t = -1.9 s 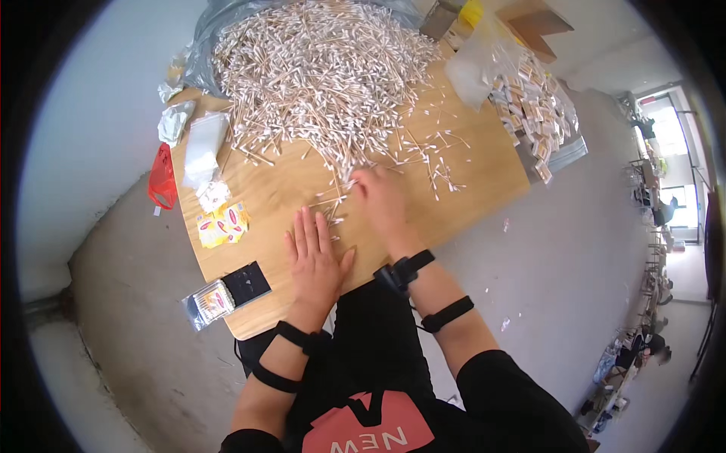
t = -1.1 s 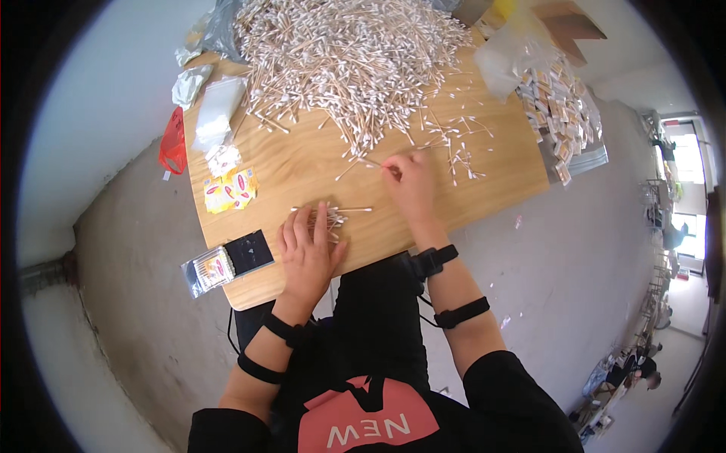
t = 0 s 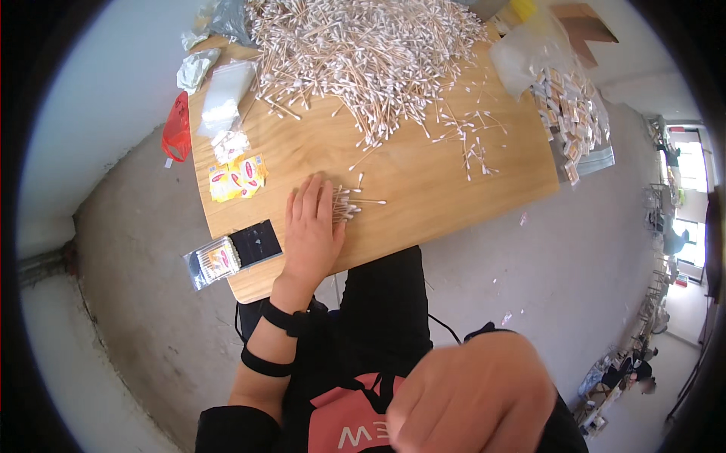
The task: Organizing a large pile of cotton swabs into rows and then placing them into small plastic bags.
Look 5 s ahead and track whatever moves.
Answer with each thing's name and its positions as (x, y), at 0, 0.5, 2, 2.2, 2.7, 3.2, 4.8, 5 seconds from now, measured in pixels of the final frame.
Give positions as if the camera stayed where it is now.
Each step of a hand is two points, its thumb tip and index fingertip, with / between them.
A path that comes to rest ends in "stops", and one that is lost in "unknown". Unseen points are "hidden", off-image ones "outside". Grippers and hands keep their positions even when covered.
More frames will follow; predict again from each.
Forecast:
small batch of cotton swabs: (334, 204) (327, 208) (335, 214) (332, 197) (337, 213) (342, 194) (362, 208) (353, 208)
single cotton swab: (365, 200) (365, 200) (392, 195) (395, 194) hidden hidden hidden hidden
left hand: (337, 224)/(323, 180) (365, 247)/(336, 194) (363, 271)/(336, 210) (366, 246)/(329, 187) (370, 266)/(344, 205) (374, 238)/(343, 180) (383, 238)/(366, 189) (382, 237)/(363, 191)
right hand: outside (377, 182)/(369, 166) (399, 194)/(401, 191) (404, 194)/(406, 190) (338, 161)/(338, 158) (388, 177)/(383, 160) (377, 145)/(375, 126) (362, 175)/(352, 153)

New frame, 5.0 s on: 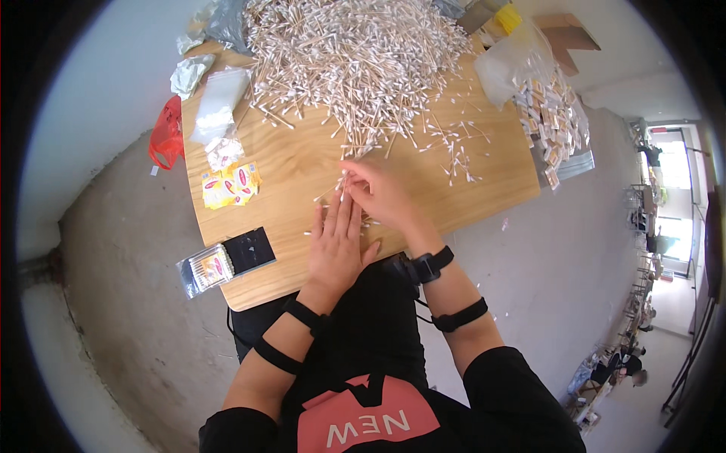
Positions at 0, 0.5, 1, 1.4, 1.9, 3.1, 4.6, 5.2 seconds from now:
small batch of cotton swabs: (347, 215) (350, 216) (353, 216) (353, 211) hidden (349, 217) (349, 215) (348, 197)
right hand: (356, 183)/(346, 161) (379, 159)/(372, 139) (365, 178)/(365, 172) (385, 164)/(385, 153) (364, 163)/(356, 148) (382, 183)/(377, 167) (365, 183)/(366, 176) (411, 186)/(402, 173)

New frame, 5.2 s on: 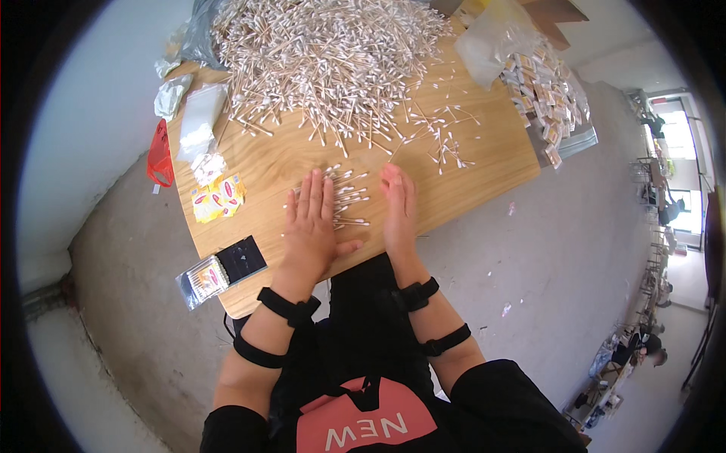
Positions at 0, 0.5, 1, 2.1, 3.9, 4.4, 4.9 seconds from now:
small batch of cotton swabs: (332, 198) (329, 203) (323, 201) (307, 195) (312, 199) (308, 206) (309, 211)
left hand: (358, 242)/(325, 178) (357, 248)/(330, 188) (354, 234)/(327, 180) (335, 242)/(289, 190) (341, 245)/(296, 177) (353, 265)/(312, 209) (351, 271)/(308, 213)
right hand: (394, 180)/(385, 167) (365, 180)/(349, 165) (361, 168)/(342, 154) unknown

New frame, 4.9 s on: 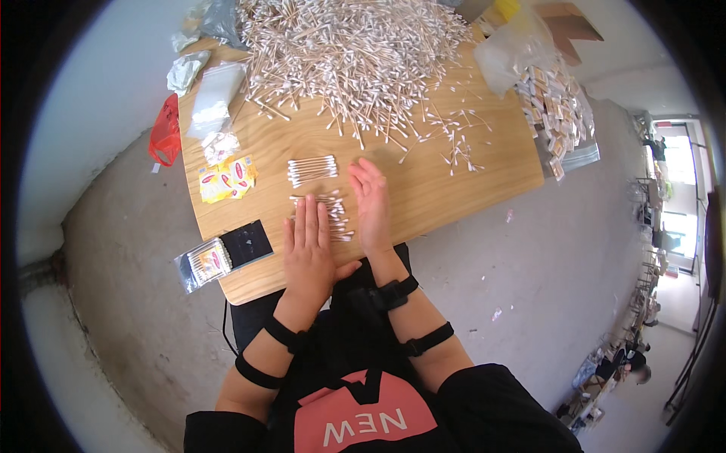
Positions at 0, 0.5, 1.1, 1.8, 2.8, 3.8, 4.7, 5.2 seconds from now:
small batch of cotton swabs: (319, 200) (318, 193) (305, 194) (307, 182) (308, 188) (317, 197) (317, 198) (318, 191)
left hand: (356, 264)/(319, 203) (358, 248)/(314, 185) (346, 266)/(314, 203) (335, 250)/(308, 191) (330, 237)/(321, 202) (347, 270)/(314, 209) (353, 287)/(329, 225) (362, 263)/(329, 197)

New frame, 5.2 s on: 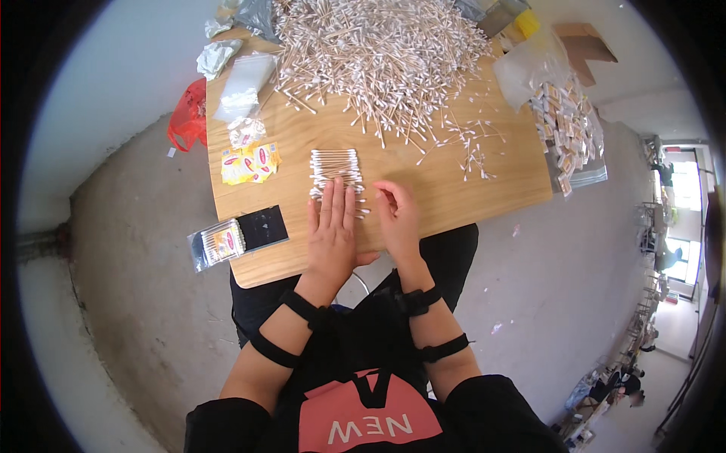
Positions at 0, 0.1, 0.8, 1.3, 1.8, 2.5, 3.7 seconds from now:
left hand: (373, 257)/(348, 190) (372, 259)/(347, 192) (356, 274)/(326, 213) (363, 283)/(347, 220) (372, 283)/(358, 220) (377, 235)/(342, 181) (368, 234)/(334, 177)
right hand: (376, 195)/(376, 184) (375, 197)/(376, 186) (354, 221)/(359, 210) (362, 206)/(363, 198) (383, 208)/(381, 204) (388, 198)/(385, 193) (357, 185)/(358, 177)

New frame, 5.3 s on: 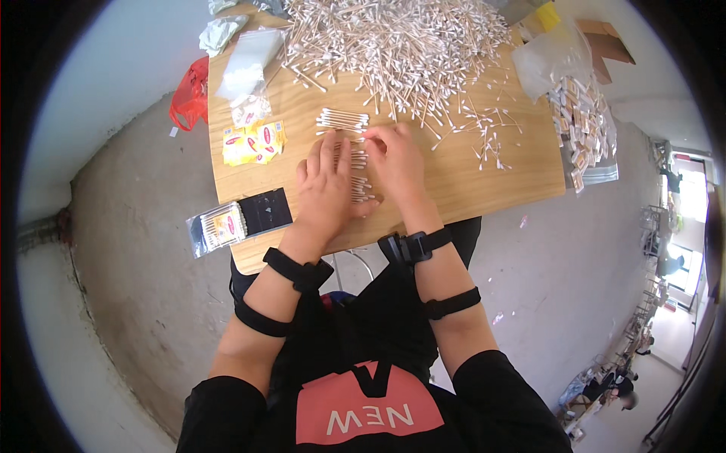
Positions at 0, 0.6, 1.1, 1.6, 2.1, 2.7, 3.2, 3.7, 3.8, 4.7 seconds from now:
left hand: (371, 203)/(345, 140) (369, 207)/(341, 139) (371, 206)/(341, 137) (369, 204)/(342, 139) (374, 202)/(341, 129) (369, 188)/(344, 118) (366, 206)/(341, 129) (367, 217)/(328, 143) (366, 219)/(327, 144) unknown
right hand: (367, 142)/(368, 137) (362, 140)/(367, 129) (364, 135)/(365, 132) (368, 126)/(374, 118) (375, 129)/(371, 116) (391, 149)/(388, 142) (376, 127)/(368, 111) (372, 132)/(366, 116) (367, 136)/(372, 119) (366, 153)/(373, 148)

